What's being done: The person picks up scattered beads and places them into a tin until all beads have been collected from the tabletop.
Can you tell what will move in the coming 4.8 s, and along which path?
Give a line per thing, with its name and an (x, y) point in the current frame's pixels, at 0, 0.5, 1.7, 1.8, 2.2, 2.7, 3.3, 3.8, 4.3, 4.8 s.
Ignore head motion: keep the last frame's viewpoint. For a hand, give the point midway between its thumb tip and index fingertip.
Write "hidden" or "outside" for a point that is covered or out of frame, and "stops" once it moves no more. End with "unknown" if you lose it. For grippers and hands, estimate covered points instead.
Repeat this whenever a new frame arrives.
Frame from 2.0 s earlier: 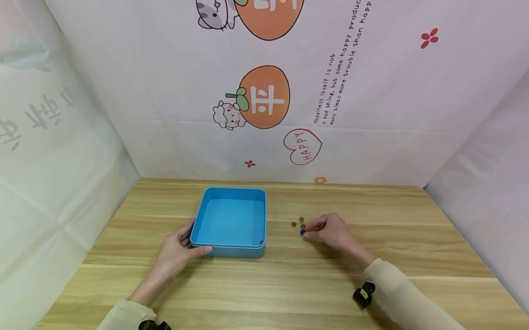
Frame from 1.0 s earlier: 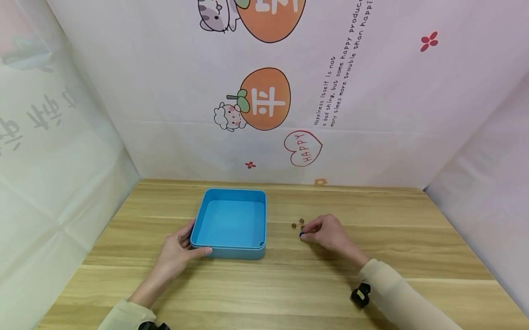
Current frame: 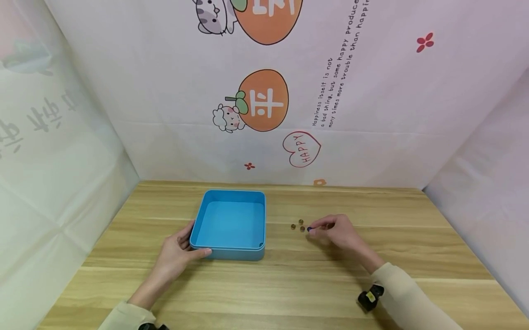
blue bead: (309, 229) (312, 223) (299, 209) (297, 208) (286, 204) (272, 199) (257, 198) (242, 201) (235, 205) (230, 209)
right hand: (315, 230) (317, 225) (306, 211) (303, 210) (293, 206) (279, 202) (264, 200) (250, 203) (242, 207) (236, 210)

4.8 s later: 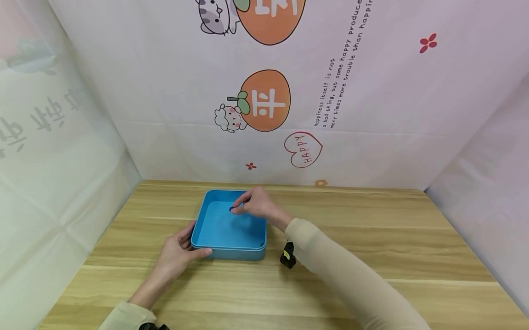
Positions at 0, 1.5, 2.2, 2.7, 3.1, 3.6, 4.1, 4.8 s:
blue bead: (231, 209) (249, 238) (249, 238) hidden hidden hidden hidden hidden
right hand: (237, 210) (302, 218) (313, 226) (310, 228) (309, 229) (308, 231) (308, 230) (305, 224)

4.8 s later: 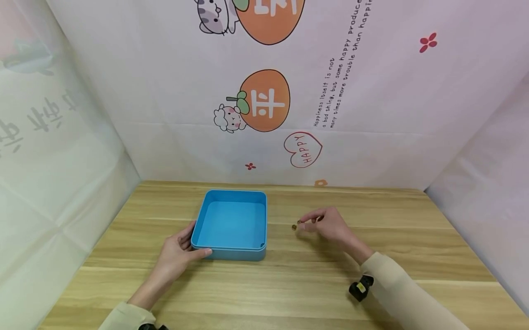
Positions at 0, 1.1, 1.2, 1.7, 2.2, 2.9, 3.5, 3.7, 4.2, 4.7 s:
amber bead: (298, 223) (276, 204) (273, 203) (258, 200) (244, 201) (230, 205) (228, 208) (235, 222) stops
right hand: (305, 225) (282, 207) (280, 206) (264, 205) (251, 204) (239, 208) (235, 210) (237, 207) (263, 204) (290, 210)

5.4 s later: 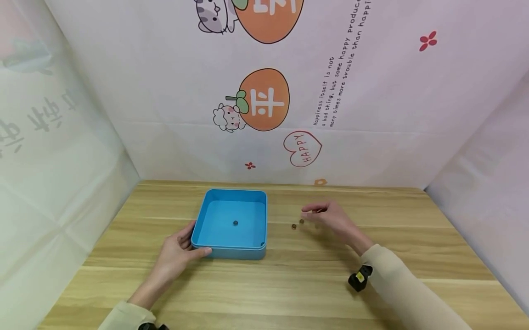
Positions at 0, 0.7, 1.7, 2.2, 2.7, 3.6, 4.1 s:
olive-brown bead: (302, 221) (302, 221) (302, 221) (301, 221) (301, 221) (301, 215) (296, 206)

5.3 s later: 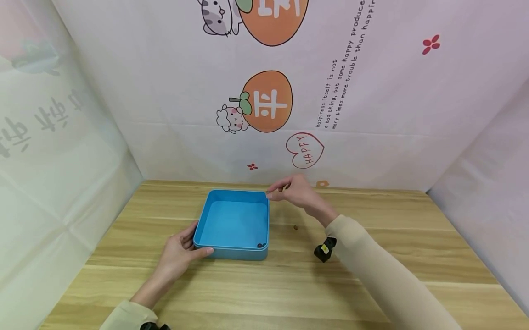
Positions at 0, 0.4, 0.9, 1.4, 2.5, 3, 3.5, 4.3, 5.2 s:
olive-brown bead: (267, 193) (258, 194) (245, 199) (233, 206) (233, 230) (233, 230) (233, 230) hidden hidden
right hand: (273, 196) (264, 196) (249, 201) (240, 207) (274, 198) (299, 211) (307, 218) (305, 225) (301, 227)

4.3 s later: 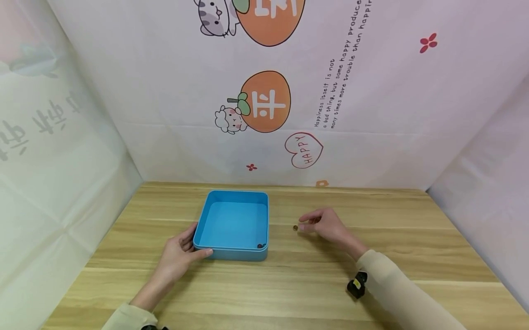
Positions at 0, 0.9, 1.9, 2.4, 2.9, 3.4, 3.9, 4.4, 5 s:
amber bead: (295, 227) (295, 227) (295, 227) (295, 223) (294, 215) (286, 207) (273, 202) (259, 199) (243, 202)
right hand: (305, 225) (301, 227) (301, 229) (301, 225) (300, 217) (292, 210) (279, 204) (264, 200) (247, 202)

